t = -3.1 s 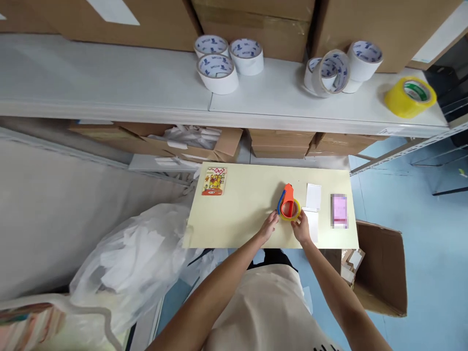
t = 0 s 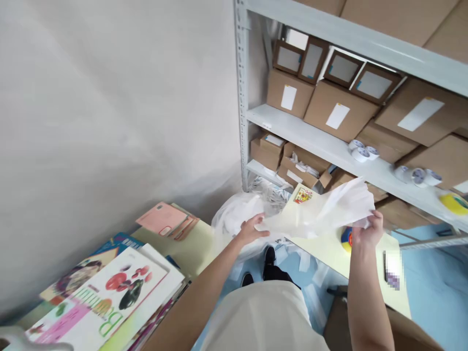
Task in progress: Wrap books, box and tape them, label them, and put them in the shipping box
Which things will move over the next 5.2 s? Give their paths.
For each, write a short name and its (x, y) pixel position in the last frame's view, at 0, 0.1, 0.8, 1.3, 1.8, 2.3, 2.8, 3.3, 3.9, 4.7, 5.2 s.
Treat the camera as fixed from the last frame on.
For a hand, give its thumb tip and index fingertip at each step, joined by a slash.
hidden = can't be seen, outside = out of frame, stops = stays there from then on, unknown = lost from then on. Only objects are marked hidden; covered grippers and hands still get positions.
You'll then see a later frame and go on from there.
white foam wrapping sheet: (322, 214) (328, 224) (316, 218) (308, 231) (310, 233) (297, 231) (299, 230) (295, 224) stops
small colorful book: (302, 196) (302, 196) (302, 196) (302, 196) (302, 196) (302, 196) (302, 196) (302, 197) (318, 215) (321, 238) (320, 238)
right hand: (366, 216)/(371, 215) (378, 229)/(384, 228) (371, 239)/(371, 242) (339, 251)/(340, 254) (340, 257)/(339, 249) (322, 251)/(325, 236) (324, 241)/(326, 233) (303, 204)/(308, 203) (322, 222)/(320, 222) (326, 251)/(330, 244) (329, 247)/(331, 247)

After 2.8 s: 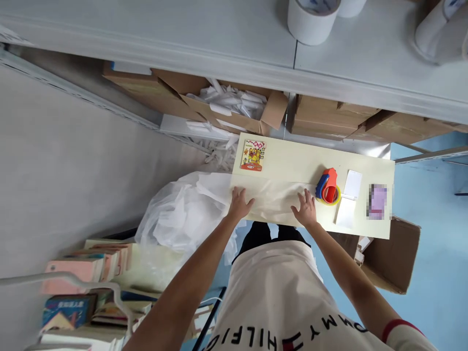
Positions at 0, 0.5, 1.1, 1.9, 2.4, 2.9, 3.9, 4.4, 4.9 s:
small colorful book: (253, 155) (252, 156) (276, 182) (289, 201) (289, 200) (292, 206) (287, 203) stops
left hand: (253, 199)/(245, 188) (248, 169)/(248, 162) (265, 191)/(267, 184) (276, 209)/(283, 198) (278, 211)/(285, 199) (289, 221)/(291, 206) unknown
right hand: (292, 206)/(295, 193) (252, 171)/(265, 161) (280, 193)/(280, 189) (297, 213)/(302, 202) (299, 209)/(304, 204) (298, 212)/(301, 208) (278, 211)/(280, 204) (276, 214)/(278, 201) (291, 211)/(295, 203)

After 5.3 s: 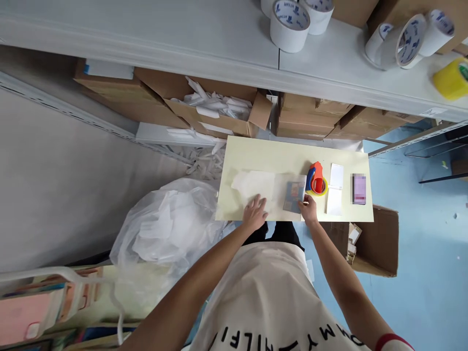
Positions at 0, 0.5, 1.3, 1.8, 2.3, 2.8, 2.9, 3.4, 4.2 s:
white foam wrapping sheet: (268, 191) (255, 189) (271, 189) (264, 183) (266, 185) (262, 184) (257, 180) (238, 157) (240, 156)
small colorful book: (294, 195) (277, 189) (288, 189) (268, 183) (267, 185) (263, 183) (258, 180) (238, 156) (241, 156)
left hand: (266, 214)/(267, 201) (270, 195)/(274, 196) (281, 202)/(279, 197) (260, 191)/(262, 190) (258, 202)/(255, 195) (260, 203)/(257, 196) (256, 200)/(253, 194) (237, 176)/(234, 170) (235, 206)/(235, 201)
right hand: (298, 202)/(299, 197) (268, 200)/(273, 192) (289, 203)/(290, 199) (261, 199)/(267, 191) (266, 206)/(270, 195) (263, 204)/(267, 192) (259, 201)/(263, 188) (241, 176)/(247, 165) (255, 206)/(259, 196)

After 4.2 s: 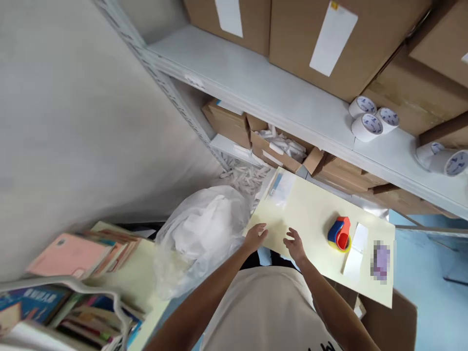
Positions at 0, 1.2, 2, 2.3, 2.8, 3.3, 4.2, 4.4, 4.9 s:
small cardboard box with white labels: hidden outside outside outside outside hidden outside (258, 343) (299, 265)
left hand: (266, 231)/(266, 226) outside outside outside outside unknown
right hand: (283, 238)/(287, 229) outside outside outside outside unknown

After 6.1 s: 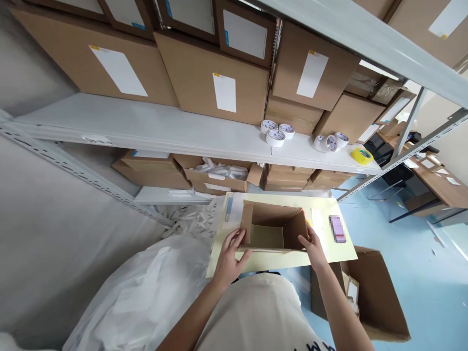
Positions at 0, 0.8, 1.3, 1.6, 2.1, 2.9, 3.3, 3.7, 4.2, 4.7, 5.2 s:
orange and blue tape dispenser: (301, 221) (301, 221) (301, 221) (301, 221) (301, 221) (301, 221) (301, 221) (301, 232) (296, 214) (280, 223) (280, 225)
small cardboard box with white labels: (273, 228) (267, 230) (267, 231) (269, 227) (269, 238) (263, 235) (263, 235) (264, 235) (266, 237) (263, 246) (263, 246)
left hand: (246, 247)/(245, 230) (244, 236)/(228, 218) (248, 236)/(245, 220) (251, 234)/(246, 217) (254, 242)/(247, 227) (275, 252)/(272, 229) (273, 250)/(269, 228) (275, 251)/(269, 228) (267, 254)/(262, 232) (257, 226)/(262, 225) (265, 223)/(264, 227)

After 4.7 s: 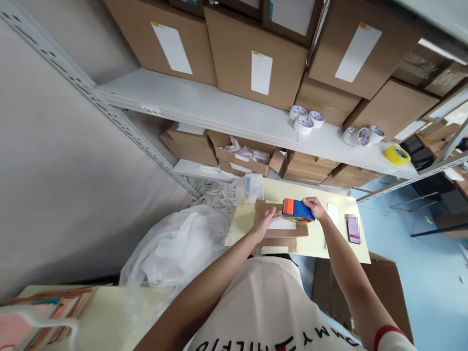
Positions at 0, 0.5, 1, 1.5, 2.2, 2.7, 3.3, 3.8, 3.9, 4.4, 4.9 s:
orange and blue tape dispenser: (298, 210) (296, 212) (296, 212) (296, 212) (294, 213) (293, 214) (292, 215) (293, 214) (297, 219) (317, 218) (325, 217)
small cardboard box with white labels: (278, 225) (278, 225) (278, 225) (278, 225) (278, 225) (278, 225) (276, 224) (280, 221) (280, 226) (282, 219) (283, 217)
left hand: (275, 208)/(279, 209) (283, 207)/(281, 211) (281, 205)/(282, 209) (284, 205)/(282, 208) (279, 206)/(278, 210) (251, 214)/(250, 219) (260, 215)/(256, 208) (275, 237)/(272, 202) (274, 238)/(271, 203) (285, 240)/(279, 207) (304, 236)/(299, 210)
right hand: (302, 199)/(309, 208) (301, 201)/(309, 210) (302, 201)/(311, 210) (301, 202)/(310, 211) (297, 206)/(303, 214) (294, 210)/(300, 214) (291, 211)/(298, 215) (295, 218)/(304, 218) (298, 217)/(308, 217) (317, 219)/(325, 220) (325, 220)/(331, 221)

